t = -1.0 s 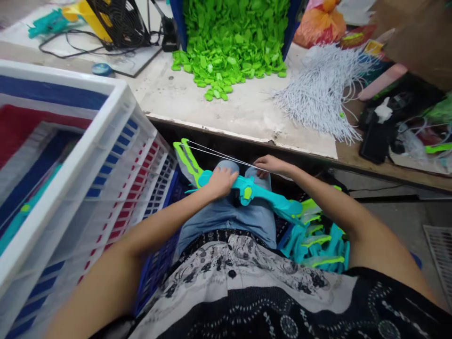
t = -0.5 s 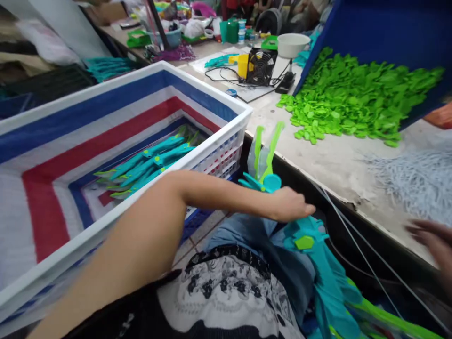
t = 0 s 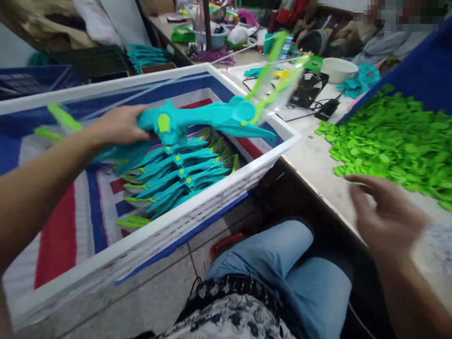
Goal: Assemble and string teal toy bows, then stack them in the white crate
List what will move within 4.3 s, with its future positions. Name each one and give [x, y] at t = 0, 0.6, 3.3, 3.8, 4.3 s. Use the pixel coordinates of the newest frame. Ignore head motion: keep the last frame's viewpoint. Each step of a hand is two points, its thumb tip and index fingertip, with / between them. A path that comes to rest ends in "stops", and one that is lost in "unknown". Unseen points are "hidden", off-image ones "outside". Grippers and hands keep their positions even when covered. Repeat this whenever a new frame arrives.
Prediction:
pair of strung teal toy bows: [165, 122] [179, 177] hidden hidden hidden
left hand: [161, 134]/[149, 116] [173, 184]/[175, 177] outside outside unknown
right hand: [352, 195]/[353, 183] [247, 163]/[239, 162] unknown

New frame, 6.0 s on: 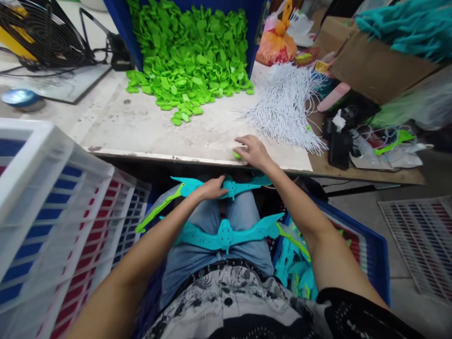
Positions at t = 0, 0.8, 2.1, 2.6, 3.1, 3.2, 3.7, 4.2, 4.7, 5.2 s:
teal toy bow with green tips: [229, 186] [229, 188] [232, 192] [234, 197] [235, 196] [236, 196] [238, 196] [238, 196] [236, 197] [239, 195]
small green plastic cap: [237, 154] [232, 187] hidden hidden hidden hidden hidden hidden hidden hidden
small green plastic cap: hidden hidden hidden [212, 129] [225, 141] [225, 143] [238, 198] [238, 200] [236, 204] [239, 197]
left hand: [228, 191]/[228, 177] [235, 182]/[234, 180] [234, 200]/[231, 192] [237, 197]/[230, 196] [237, 196]/[233, 192] [237, 194]/[235, 191] [240, 193]/[238, 194] [241, 198]/[235, 194] [239, 198]/[234, 193] [229, 243]/[233, 225]
right hand: [234, 150]/[232, 142] [231, 190]/[231, 185] [206, 114]/[205, 112] [213, 130]/[210, 130] [222, 147]/[219, 138] [225, 145]/[219, 140] [242, 205]/[237, 200] [238, 204]/[239, 193] [234, 201]/[237, 187] [209, 139]/[209, 138]

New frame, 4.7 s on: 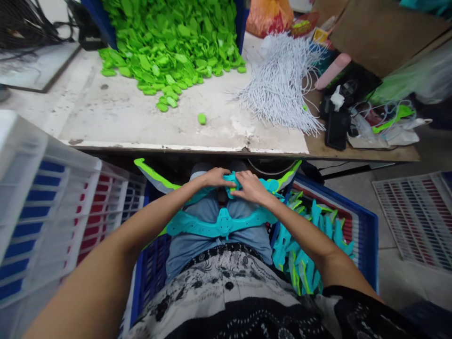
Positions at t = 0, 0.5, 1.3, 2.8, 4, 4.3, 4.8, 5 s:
teal toy bow with green tips: [224, 222] [225, 220] [237, 221] [227, 224] [231, 219] [231, 220] [231, 219] [230, 216]
small green plastic cap: [202, 119] [202, 122] [240, 228] hidden hidden hidden hidden hidden
small green plastic cap: hidden hidden hidden [177, 109] [229, 203] [233, 221] stops
left hand: [235, 184]/[230, 180] [227, 228]/[229, 210] [239, 219]/[235, 219] [233, 239]/[233, 212] [232, 208]/[230, 211] [235, 209]/[229, 213] [236, 216]/[232, 214] [235, 215]/[229, 213]
right hand: [230, 187]/[232, 173] [199, 123]/[200, 123] [244, 236]/[239, 229] [177, 114]/[178, 111] [229, 206]/[226, 197] [235, 228]/[231, 220] [229, 224]/[233, 204] [226, 224]/[230, 203]

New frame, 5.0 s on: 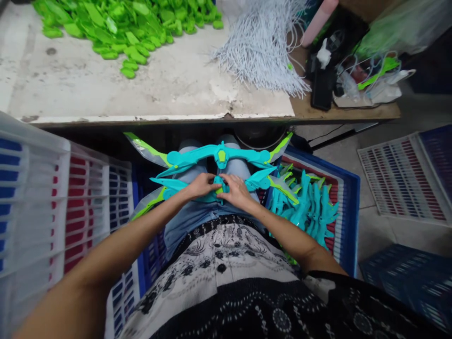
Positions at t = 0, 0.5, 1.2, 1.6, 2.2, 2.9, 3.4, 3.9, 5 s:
teal toy bow with green tips: [222, 153] [218, 155] [209, 157] [204, 156] [207, 155] [207, 155] [207, 155] [207, 155] [209, 163]
teal toy bow with green tips: [220, 187] [217, 189] [217, 189] [217, 189] [217, 189] [212, 189] [217, 189] [216, 192] [221, 199]
small green plastic cap: [222, 156] [219, 157] [210, 159] [205, 158] [207, 157] [207, 157] [207, 157] [207, 157] hidden
white elastic string: hidden hidden hidden [278, 96] [283, 144] [268, 155] [279, 157] [225, 218] [254, 209]
white elastic string: hidden hidden hidden [285, 93] [293, 145] [278, 156] [286, 153] [294, 195] [277, 171]
left hand: [223, 185]/[218, 185] [219, 167]/[216, 158] [211, 164]/[205, 144] [208, 163]/[200, 144] [266, 193]/[264, 187] [291, 199]/[290, 201] [283, 201]/[280, 205] unknown
right hand: [217, 196]/[219, 176] [267, 87]/[264, 89] [269, 81]/[272, 79] [280, 115]/[284, 111] [310, 199]/[310, 200] [297, 199]/[293, 199] [299, 196]/[298, 197] [300, 202]/[300, 204] [274, 168]/[277, 171]

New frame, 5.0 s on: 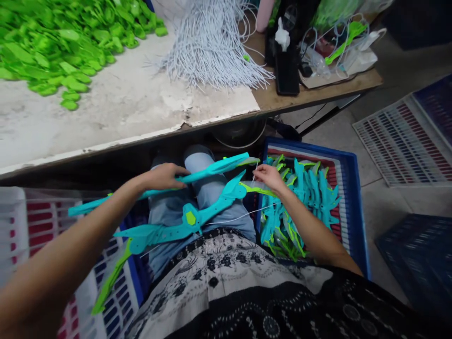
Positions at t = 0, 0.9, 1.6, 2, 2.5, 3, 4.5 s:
teal toy bow with green tips: [177, 180] [176, 173] [175, 172] [176, 171] [175, 172] [179, 174] [186, 170]
white elastic string: [256, 171] [288, 175] [274, 159] [269, 160] [264, 167] [171, 173] [164, 197]
left hand: [186, 183]/[192, 175] [240, 178]/[240, 172] [261, 167]/[261, 170] [267, 168]/[266, 168] [270, 168]/[266, 172] unknown
right hand: [251, 169]/[257, 171] [297, 181]/[296, 179] [277, 161]/[275, 162] [273, 162]/[269, 163] [266, 168]/[267, 161] [270, 167]/[277, 149] [165, 175]/[155, 170]

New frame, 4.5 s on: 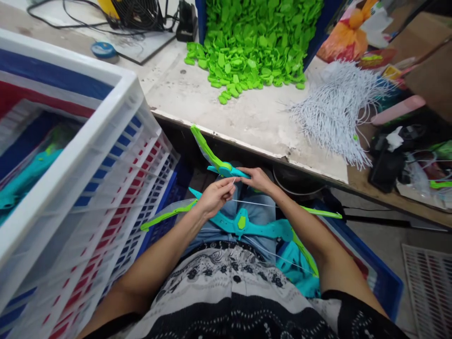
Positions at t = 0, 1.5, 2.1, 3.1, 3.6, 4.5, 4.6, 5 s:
teal toy bow with green tips: [251, 183] [250, 180] [247, 182] [258, 188] [259, 186] [260, 187] [263, 188] [267, 192]
white elastic string: [258, 203] [230, 175] [230, 181] [273, 188] [279, 184] [291, 190] [292, 189] [284, 201]
left hand: [236, 183]/[239, 181] [196, 133]/[195, 134] [193, 144]/[190, 141] [190, 138]/[196, 144] [184, 133]/[181, 135] [192, 140]/[191, 139] [192, 138]/[191, 140] [195, 148]/[196, 151]
right hand: [242, 178]/[235, 169] [240, 179]/[235, 169] [212, 151]/[207, 144] [205, 108]/[203, 113] [190, 135]/[188, 137] [190, 135]/[186, 140] [191, 135]/[189, 141] [204, 139]/[202, 140]

